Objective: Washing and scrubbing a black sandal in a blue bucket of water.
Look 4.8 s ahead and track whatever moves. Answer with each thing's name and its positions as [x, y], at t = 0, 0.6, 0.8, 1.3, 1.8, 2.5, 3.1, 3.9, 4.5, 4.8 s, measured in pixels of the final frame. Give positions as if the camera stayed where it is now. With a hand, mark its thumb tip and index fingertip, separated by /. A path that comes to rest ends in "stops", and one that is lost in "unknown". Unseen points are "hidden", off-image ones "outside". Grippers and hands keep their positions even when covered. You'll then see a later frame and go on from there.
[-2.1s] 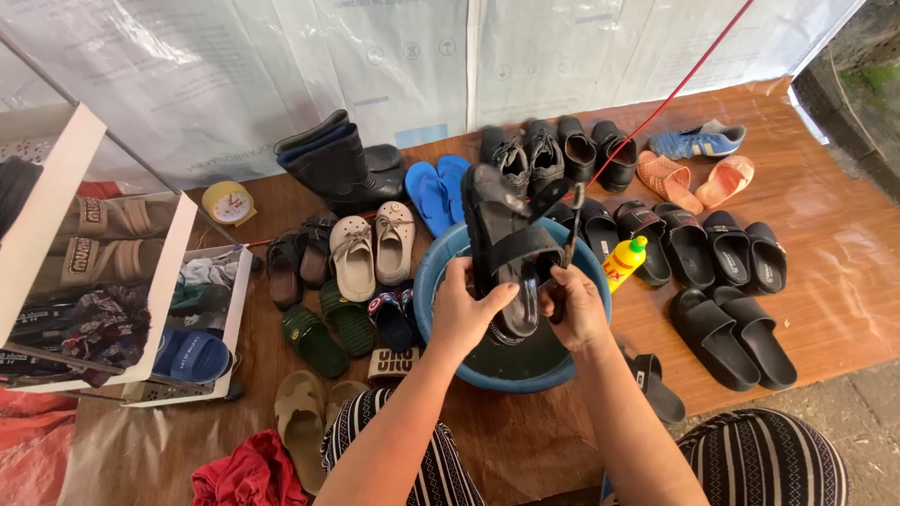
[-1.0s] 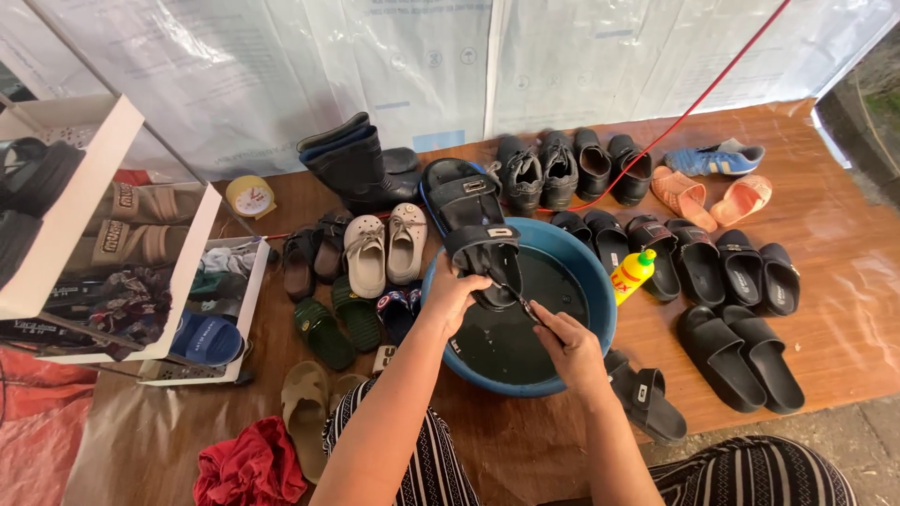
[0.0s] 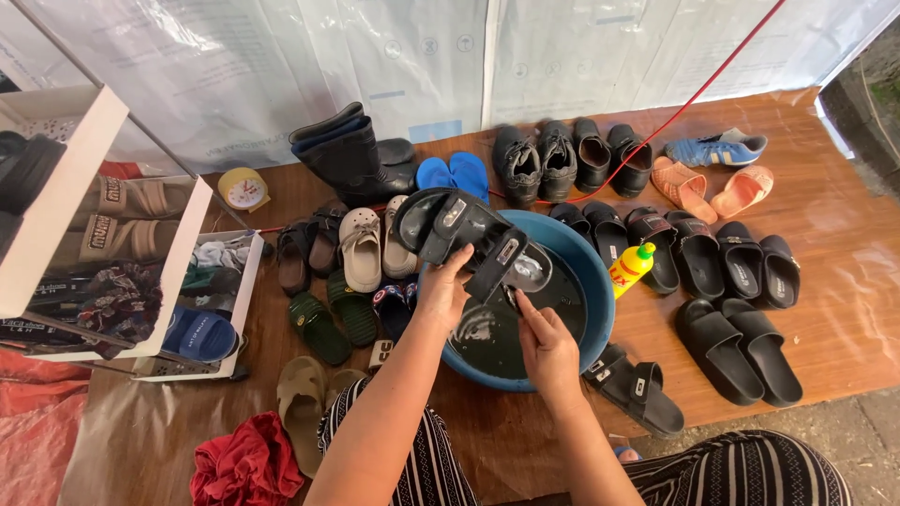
black two-strap buckle sandal: [471, 245] [447, 239] [446, 239] [430, 237] [423, 239] [421, 233] stops
dark toothbrush: [512, 294] [510, 295] [512, 295] [521, 287] [500, 330] [513, 274] [475, 286] [499, 281] [509, 331] [521, 323]
left hand: [472, 250]/[462, 240] [448, 243]/[430, 244] [450, 238]/[430, 240] [432, 239]/[414, 249] [426, 235]/[401, 248] [427, 240]/[409, 240] [420, 240]/[404, 233] [420, 236]/[400, 236] [420, 231]/[399, 237] [423, 229]/[402, 236]
right hand: [523, 321]/[517, 291] [520, 327]/[520, 297] [518, 328]/[521, 296] [527, 326]/[531, 299] [520, 347]/[512, 333] [516, 314]/[519, 293] [481, 320]/[482, 297] [505, 318]/[509, 296] [531, 347]/[532, 349] [521, 335]/[528, 333]

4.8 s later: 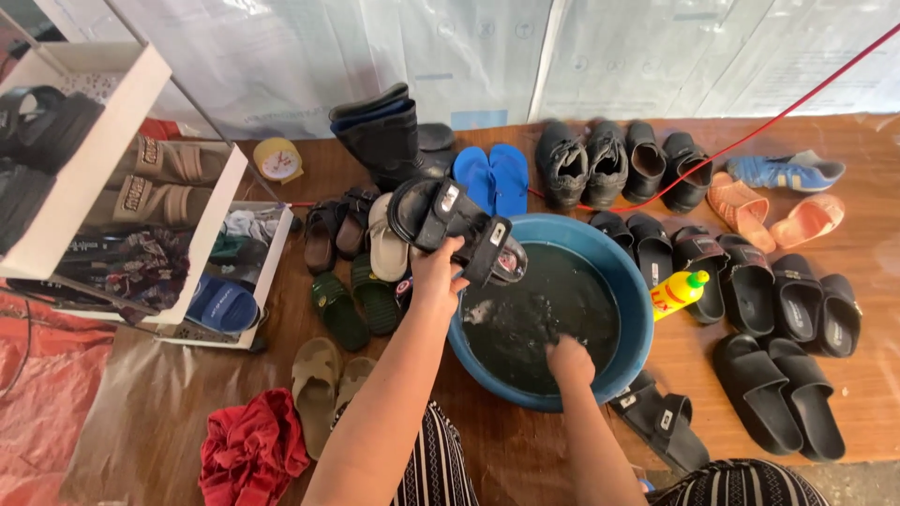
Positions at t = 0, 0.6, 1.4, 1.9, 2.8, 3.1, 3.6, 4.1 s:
dark toothbrush: [551, 335] [526, 281] [525, 281] [553, 337] [509, 288] [534, 286] [550, 325] [519, 288]
right hand: [550, 348]/[557, 346] [536, 322]/[536, 291] [537, 325]/[541, 296] [554, 339]/[554, 313] [512, 325]/[516, 295] [534, 325]/[541, 294] [555, 354]/[551, 328] [529, 318]/[525, 290]

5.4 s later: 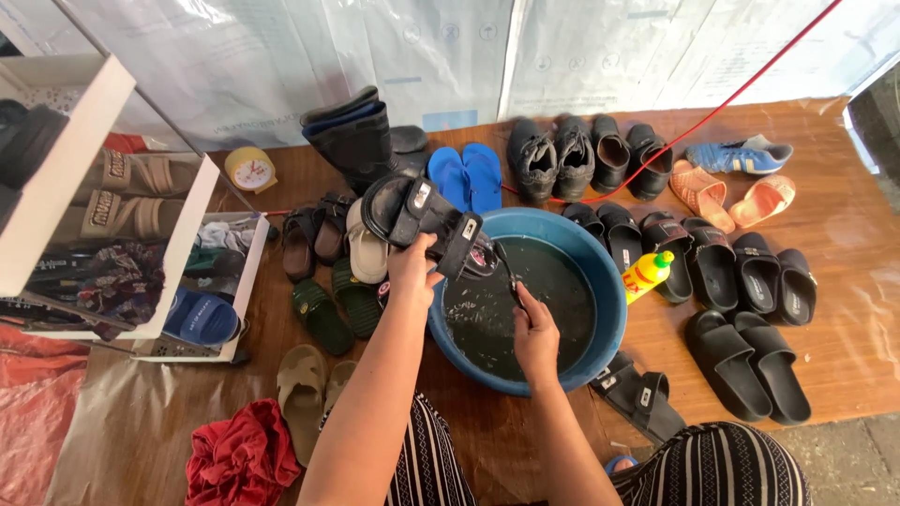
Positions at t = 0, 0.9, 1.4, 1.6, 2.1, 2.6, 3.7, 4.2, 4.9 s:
dark toothbrush: [509, 277] [499, 282] [502, 286] [505, 286] [503, 284] [495, 282] [500, 285] [532, 275] [533, 271]
left hand: [436, 226]/[416, 229] [423, 225]/[408, 235] [424, 223]/[413, 237] [425, 223]/[412, 235] [428, 224]/[417, 235] [444, 231]/[432, 234] [422, 227]/[417, 240] stops
right hand: [518, 313]/[519, 284] [514, 315]/[504, 287] [526, 311]/[513, 291] [525, 311]/[513, 288] [540, 309]/[521, 286] [517, 304]/[501, 282] [523, 307]/[507, 283] [552, 304]/[545, 281] [538, 302]/[542, 279]

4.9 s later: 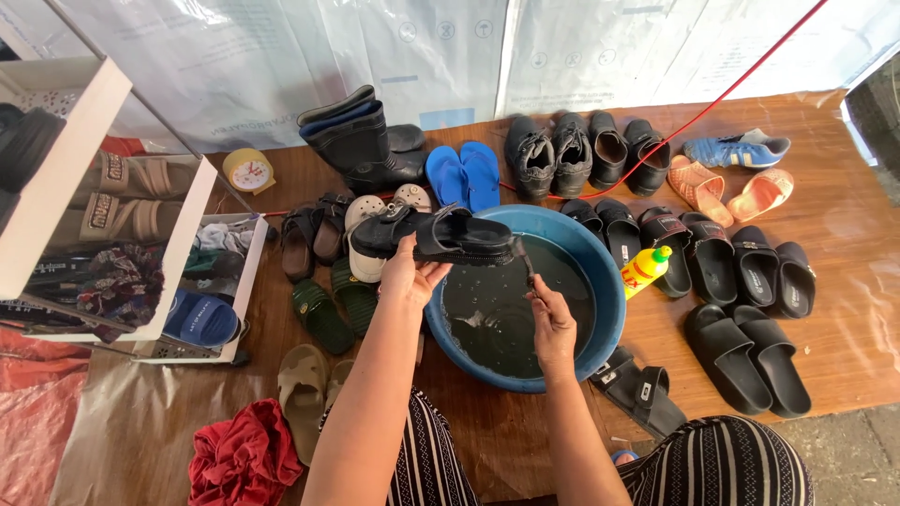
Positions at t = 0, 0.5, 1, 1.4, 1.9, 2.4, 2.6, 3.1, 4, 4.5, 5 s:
black two-strap buckle sandal: [432, 236] [433, 239] [425, 238] [429, 232] [461, 241] [459, 242] [440, 241] [447, 244] [445, 244] [438, 245] [445, 241]
dark toothbrush: [527, 267] [502, 339] [510, 278] [517, 281] [512, 285] [515, 285] [538, 281] [507, 281] [526, 285] [546, 282] [531, 322]
left hand: [412, 230]/[422, 240] [417, 230]/[425, 242] [416, 228]/[415, 245] [427, 233]/[418, 241] [458, 237]/[443, 246] [460, 235]/[442, 247] [434, 231]/[424, 247] [441, 231]/[423, 257] [443, 230]/[424, 257] [426, 236]/[420, 250] [435, 229]/[428, 245]
right hand: [533, 298]/[536, 275] [526, 350]/[511, 343] [532, 299]/[522, 279] [539, 302]/[529, 284] [535, 299]/[520, 282] [533, 303]/[521, 284] [559, 301]/[548, 282] [531, 300]/[516, 282] [551, 301]/[536, 286] [566, 304]/[558, 292] [539, 341]/[525, 325]

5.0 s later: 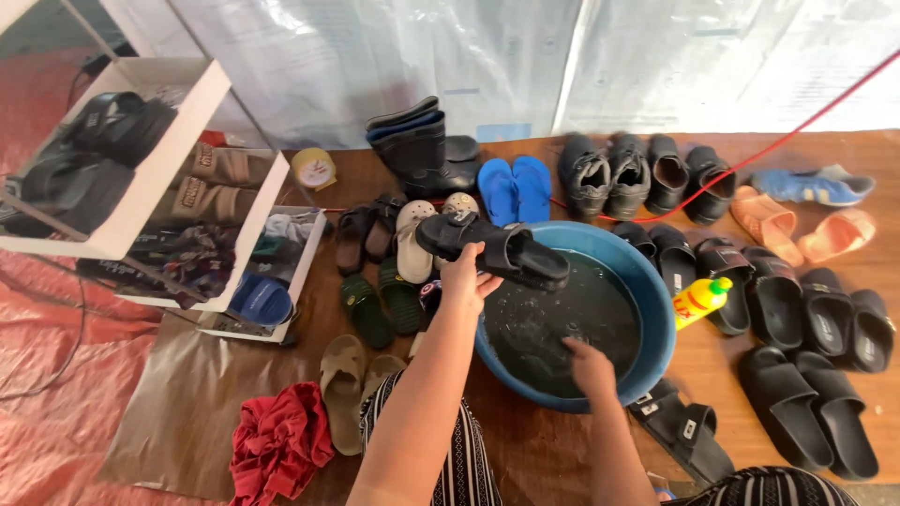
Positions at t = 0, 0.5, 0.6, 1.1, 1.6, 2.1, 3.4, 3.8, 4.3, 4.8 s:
black two-strap buckle sandal: [492, 250] [486, 249] [488, 250] [509, 260] [524, 259] [517, 262] [521, 285] [522, 287] [531, 293] [533, 290]
dark toothbrush: [572, 339] [568, 292] [574, 294] [582, 303] [589, 302] [580, 298] [573, 302] [558, 309] [553, 305] [559, 300]
left hand: [484, 237]/[475, 253] [474, 242]/[465, 253] [473, 243]/[468, 252] [501, 254]/[485, 258] [522, 262]/[501, 251] [517, 270]/[502, 251] [509, 291]/[502, 271] [514, 292]/[506, 272] [522, 297]/[518, 277] [535, 279]/[518, 267]
right hand: [579, 359]/[565, 341] [593, 309]/[582, 292] [600, 313]/[595, 301] [591, 324]/[591, 305] [595, 325]/[597, 309] [591, 325]/[590, 311] [597, 322]/[590, 308] [584, 330]/[574, 317] [580, 331]/[572, 318] [571, 324]/[564, 292]

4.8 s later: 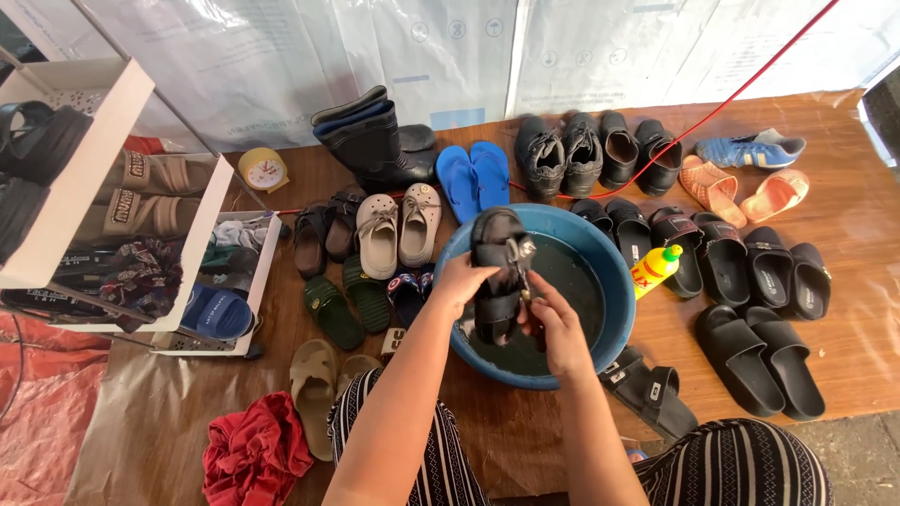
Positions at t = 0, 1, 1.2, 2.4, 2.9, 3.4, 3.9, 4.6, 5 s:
black two-strap buckle sandal: [499, 275] [500, 273] [502, 279] [500, 290] [509, 294] [515, 304] [503, 282] [520, 288] [503, 281]
dark toothbrush: [525, 284] [517, 281] [550, 276] [524, 282] [541, 282] [548, 271] [548, 287] [555, 254] [514, 292]
left hand: [500, 265]/[484, 254] [458, 224]/[463, 247] [465, 221]/[474, 244] [465, 228]/[472, 249] [475, 231]/[483, 250] [488, 237]/[487, 256] [462, 221]/[473, 239] [479, 223]/[478, 246] [466, 213]/[463, 235]
right hand: [537, 306]/[529, 275] [532, 311]/[529, 292] [555, 308]/[556, 284] [542, 305]/[537, 285] [548, 298]/[547, 285] [557, 292]/[557, 276] [565, 303]/[557, 294] [569, 281]/[567, 262] [550, 309]/[537, 297]

